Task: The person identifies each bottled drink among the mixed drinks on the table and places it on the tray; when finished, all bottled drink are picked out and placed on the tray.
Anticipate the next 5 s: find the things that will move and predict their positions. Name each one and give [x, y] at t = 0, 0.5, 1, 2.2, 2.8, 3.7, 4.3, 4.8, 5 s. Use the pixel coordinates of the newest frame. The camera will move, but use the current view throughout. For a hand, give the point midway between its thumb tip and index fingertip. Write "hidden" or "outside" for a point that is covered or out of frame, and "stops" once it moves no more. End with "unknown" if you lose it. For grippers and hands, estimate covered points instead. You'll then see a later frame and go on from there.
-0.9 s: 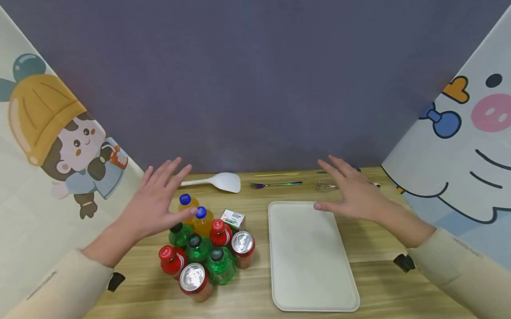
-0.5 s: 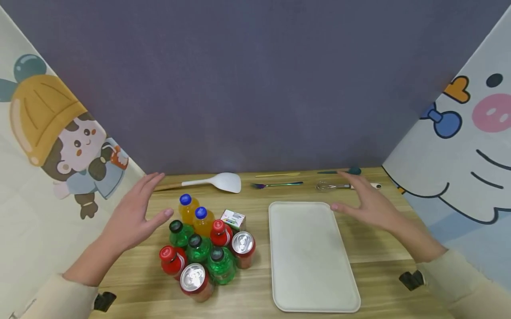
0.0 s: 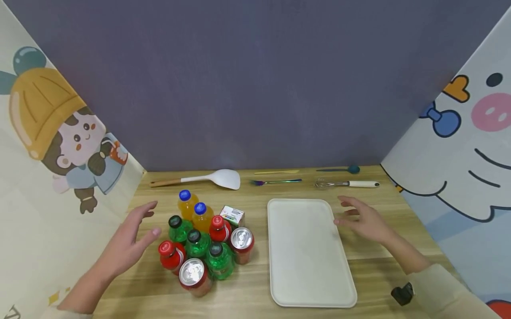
red cola bottle: [172, 256] [172, 256] [172, 256] [172, 256] [171, 255] [170, 254] [158, 246] [147, 230] [148, 224]
left hand: [158, 216] [162, 241] [170, 253] [175, 261] [175, 258] [172, 257] [156, 246] [142, 229] [144, 222]
right hand: [341, 209] [341, 223] [339, 228] [339, 230] stops

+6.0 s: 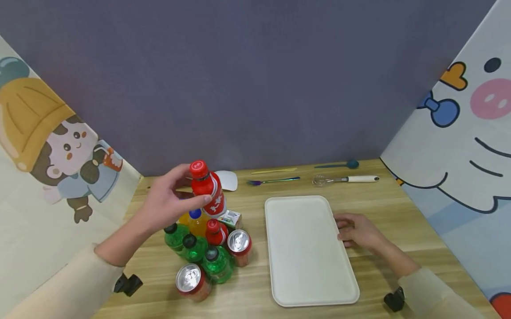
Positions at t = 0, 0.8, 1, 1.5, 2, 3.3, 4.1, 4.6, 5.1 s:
red cola bottle: [208, 190] [261, 171] [274, 169] [298, 177] [316, 184] [326, 192] stops
left hand: [208, 185] [265, 166] [277, 165] [305, 172] [324, 181] [333, 189] [334, 188] [317, 167] [261, 161]
right hand: [339, 228] [339, 230] [340, 230] [340, 229] [339, 229] [340, 231] [342, 235] [341, 237] [343, 240]

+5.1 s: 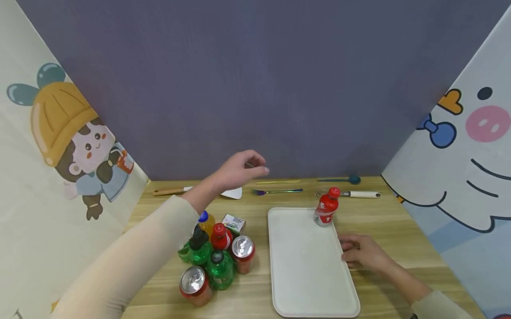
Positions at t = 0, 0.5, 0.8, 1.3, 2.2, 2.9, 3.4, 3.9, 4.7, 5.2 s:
green soda bottle with black cap: [184, 253] [184, 253] [184, 253] [184, 253] [183, 234] [185, 233] [184, 233] [175, 226] [169, 195] [214, 175]
left hand: [269, 168] [228, 188] [202, 199] [183, 218] [186, 236] [187, 237] [183, 235] [169, 223] [158, 186] [201, 168]

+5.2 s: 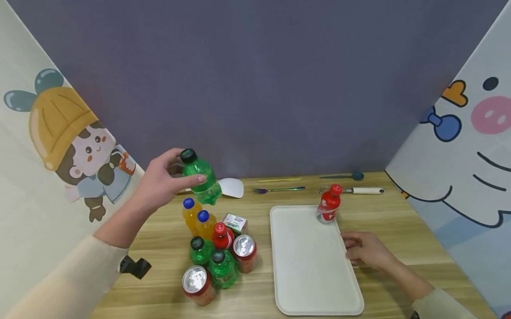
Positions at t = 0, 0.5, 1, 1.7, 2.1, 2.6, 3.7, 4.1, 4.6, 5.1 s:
green soda bottle with black cap: [201, 178] [242, 173] [272, 174] [305, 186] [309, 200] [311, 207] stops
left hand: [200, 168] [244, 164] [279, 163] [316, 179] [320, 193] [322, 201] [319, 196] [317, 191] [301, 186] [266, 180]

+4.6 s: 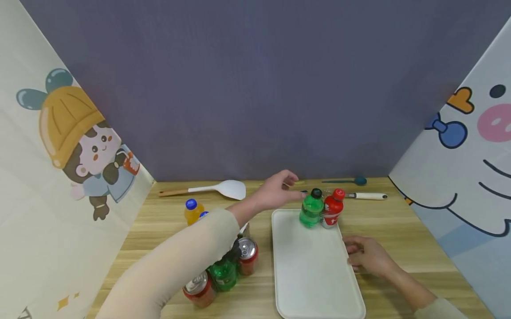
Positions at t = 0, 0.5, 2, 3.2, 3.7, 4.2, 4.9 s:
orange soda bottle with blue cap: [193, 212] [193, 212] [193, 212] [193, 215] [192, 215] [191, 215] [185, 199]
left hand: [305, 189] [269, 183] [195, 202] [196, 210] [195, 211] [193, 210] [185, 191]

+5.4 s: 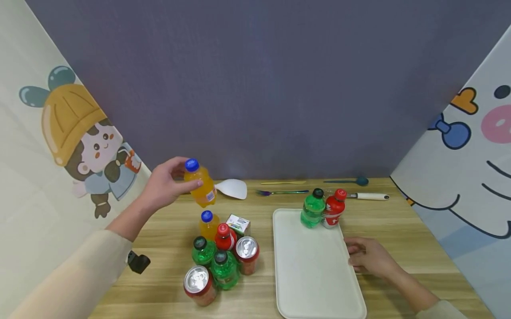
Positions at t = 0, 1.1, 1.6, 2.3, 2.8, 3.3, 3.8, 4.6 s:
orange soda bottle with blue cap: [200, 183] [270, 175] [285, 188] [292, 201] [291, 205] stops
left hand: [199, 174] [275, 166] [292, 181] [301, 194] [300, 199] [299, 197] [298, 197] [261, 184]

